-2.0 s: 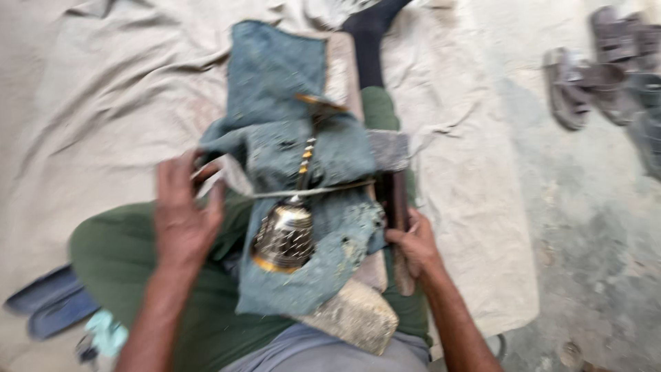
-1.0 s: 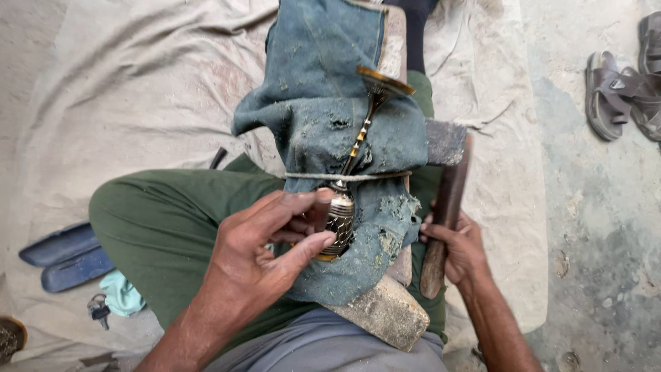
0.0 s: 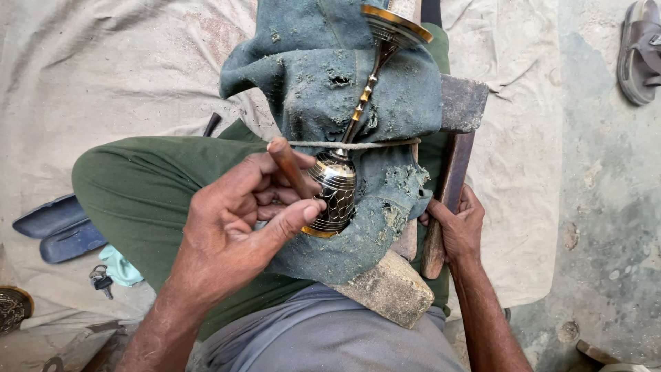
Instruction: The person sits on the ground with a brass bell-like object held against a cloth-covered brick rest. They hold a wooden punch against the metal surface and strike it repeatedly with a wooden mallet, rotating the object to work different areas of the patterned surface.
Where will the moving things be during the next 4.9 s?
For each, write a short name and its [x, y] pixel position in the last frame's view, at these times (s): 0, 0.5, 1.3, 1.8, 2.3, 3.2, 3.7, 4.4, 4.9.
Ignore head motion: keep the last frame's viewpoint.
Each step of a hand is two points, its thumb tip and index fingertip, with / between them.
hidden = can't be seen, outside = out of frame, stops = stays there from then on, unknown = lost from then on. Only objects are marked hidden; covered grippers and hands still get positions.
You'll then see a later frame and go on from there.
dark wooden mallet stick: [449, 198] [446, 191] [481, 185] [466, 153] [468, 147] [482, 150] [482, 154] [506, 152] [469, 184]
wooden-handled engraving punch: [294, 172] [290, 170] [348, 176] [340, 166] [345, 167] [352, 167] [355, 169] [364, 172] [367, 176]
left hand: [311, 214]/[307, 172] [318, 203]/[301, 172] [356, 198]/[351, 159] [348, 185]/[338, 144] [352, 184]/[345, 141] [355, 187]/[350, 148] [357, 189]/[361, 148] [361, 194]/[370, 147] [364, 194]/[376, 152]
right hand: [429, 199]/[436, 184] [425, 200]/[432, 186] [439, 238]/[449, 213] [485, 226]/[514, 148] [497, 217]/[503, 142] [503, 206]/[527, 133] [503, 218]/[537, 149] [491, 225]/[509, 163] [492, 224]/[515, 167]

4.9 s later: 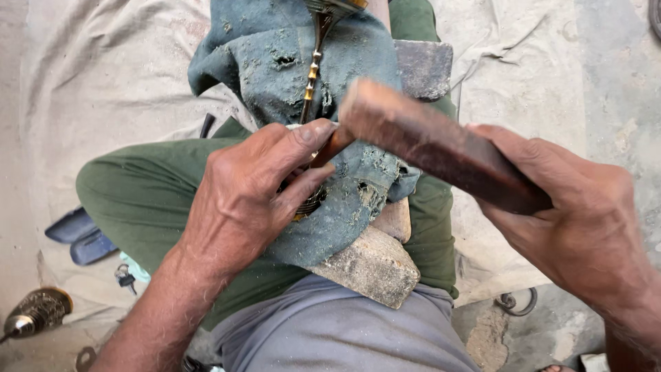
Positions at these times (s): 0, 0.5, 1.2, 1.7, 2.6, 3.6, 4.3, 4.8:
dark wooden mallet stick: [446, 150] [467, 125] [440, 138] [448, 140] [490, 165] [501, 150] [470, 168] [534, 132]
wooden-handled engraving punch: [328, 151] [330, 145] [327, 145] [327, 149] [338, 177] stops
left hand: [330, 170]/[334, 125] [330, 170]/[333, 122] [330, 171]/[327, 119] [329, 169]/[329, 116] [327, 202]/[341, 158] [328, 198]/[341, 156] stops
right hand: [475, 191]/[491, 125] [470, 192]/[477, 125] [472, 186]/[481, 117] [472, 190]/[498, 115] [446, 236]/[468, 208] [459, 210]/[473, 176] [458, 203]/[473, 172] [462, 208]/[473, 176]

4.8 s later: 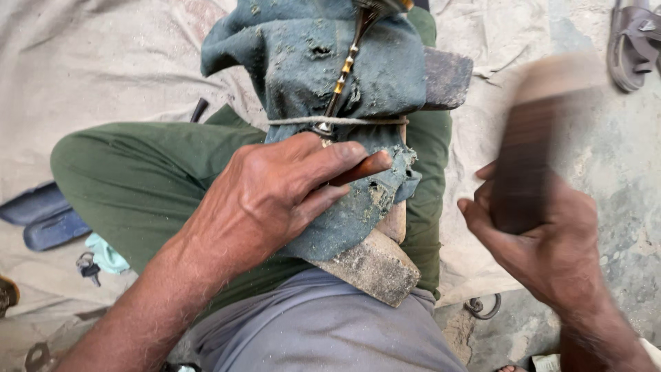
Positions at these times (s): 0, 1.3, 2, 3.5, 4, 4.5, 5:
dark wooden mallet stick: [532, 150] [458, 155] [645, 54] [532, 66] [638, 68] [516, 104] [604, 168]
wooden-handled engraving punch: [356, 170] [321, 160] [327, 151] [325, 154] [328, 154] [316, 148] [228, 151]
left hand: [344, 194]/[359, 153] [328, 179]/[322, 129] [329, 176]/[324, 127] [329, 180]/[320, 127] [331, 179]/[324, 127] [328, 179]/[323, 127] [254, 170]/[214, 132]
right hand: [460, 214]/[472, 185] [503, 186]/[506, 110] [511, 163]/[535, 128] [503, 176]/[531, 121] [512, 174]/[538, 145] [510, 187]/[548, 139] [511, 214]/[560, 160]

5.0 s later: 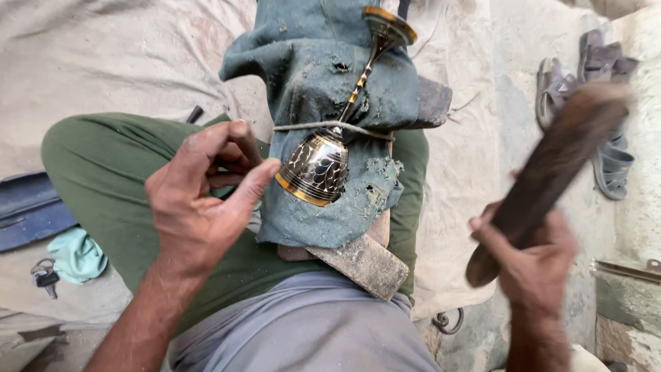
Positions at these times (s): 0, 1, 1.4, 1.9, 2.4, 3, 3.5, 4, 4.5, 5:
dark wooden mallet stick: [545, 184] [598, 258] [574, 154] [485, 144] [459, 168] [492, 164] [478, 166] [519, 156] [486, 182] [580, 192]
wooden-handled engraving punch: [249, 150] [217, 153] [318, 153] [339, 154] [341, 155] [346, 153] [350, 155] [354, 158] stops
left hand: [269, 170]/[240, 132] [241, 164]/[226, 145] [328, 177]/[323, 138] [341, 175]/[340, 132] [344, 173]/[341, 131] [347, 175]/[349, 122] [344, 181]/[358, 129] [343, 183]/[360, 130] [345, 183]/[364, 136] [342, 185]/[364, 140]
right hand: [479, 221]/[513, 178] [542, 286]/[551, 257] [521, 233]/[544, 160] [487, 206]/[508, 124] [483, 202]/[480, 123] [487, 200]/[501, 137] [487, 203]/[500, 143] [488, 211]/[502, 154] [485, 217]/[503, 163] [492, 217]/[509, 170]

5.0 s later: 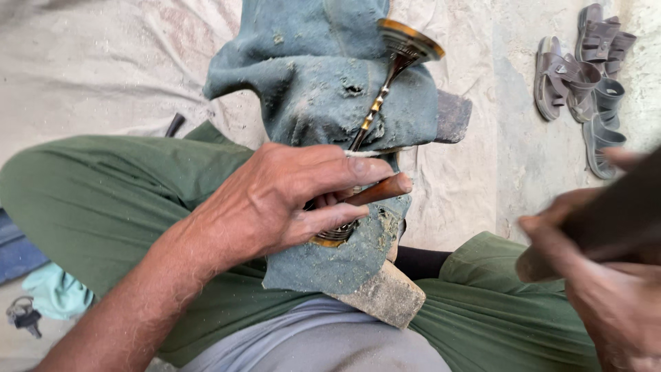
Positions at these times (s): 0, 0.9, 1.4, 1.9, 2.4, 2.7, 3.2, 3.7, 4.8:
dark wooden mallet stick: [609, 217] [409, 205] [410, 202] [372, 203] [402, 211] [405, 211] [394, 201] [536, 173] [486, 129]
wooden-handled engraving punch: [372, 193] [285, 198] [262, 185] [284, 214] [274, 185] [270, 180] [278, 192] [322, 185] [338, 176]
black and gold patterned brass goblet: [351, 153] [343, 164] [341, 164] [339, 172] [342, 164] [342, 164] [343, 164] [348, 158] [348, 158]
left hand: [355, 218]/[379, 171] [292, 214]/[289, 175] [276, 209]/[264, 171] [289, 226]/[283, 199] [283, 208]/[275, 168] [277, 205]/[274, 164] [288, 220]/[276, 181] [325, 216]/[325, 165] [344, 204]/[330, 151]
right hand: [510, 237]/[530, 189] [394, 258]/[369, 197] [383, 251]/[375, 190] [359, 251]/[351, 209] [380, 254]/[369, 203] [383, 258]/[379, 217] [379, 246]/[371, 187] [484, 235]/[513, 163] [506, 189]/[489, 132]

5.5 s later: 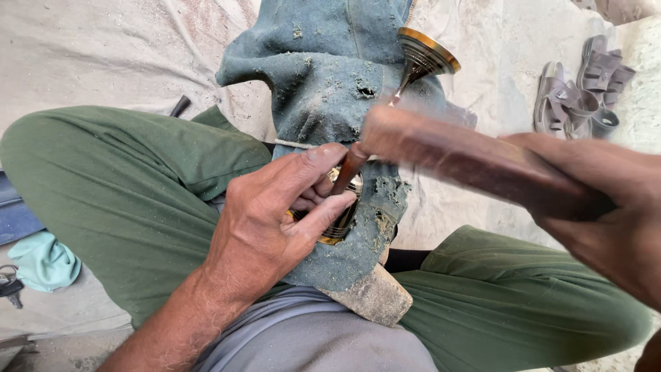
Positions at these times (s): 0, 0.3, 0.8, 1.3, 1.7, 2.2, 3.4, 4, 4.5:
dark wooden mallet stick: [485, 165] [473, 159] [492, 137] [467, 155] [531, 108] [481, 174] [481, 173] [573, 135] [485, 183]
left hand: [350, 201]/[342, 149] [351, 204]/[346, 147] [348, 203]/[340, 150] [347, 206]/[347, 148] [348, 208]/[352, 147] [346, 210]/[354, 153] [346, 209]/[356, 150] [346, 206]/[359, 149] [339, 209]/[353, 161]
right hand: [514, 200]/[497, 149] [512, 201]/[515, 142] [500, 188]/[518, 122] [503, 193]/[507, 137] [547, 151]/[540, 132] [514, 199]/[515, 149] [509, 217]/[508, 175] [508, 192]/[528, 181] [498, 224]/[491, 192]

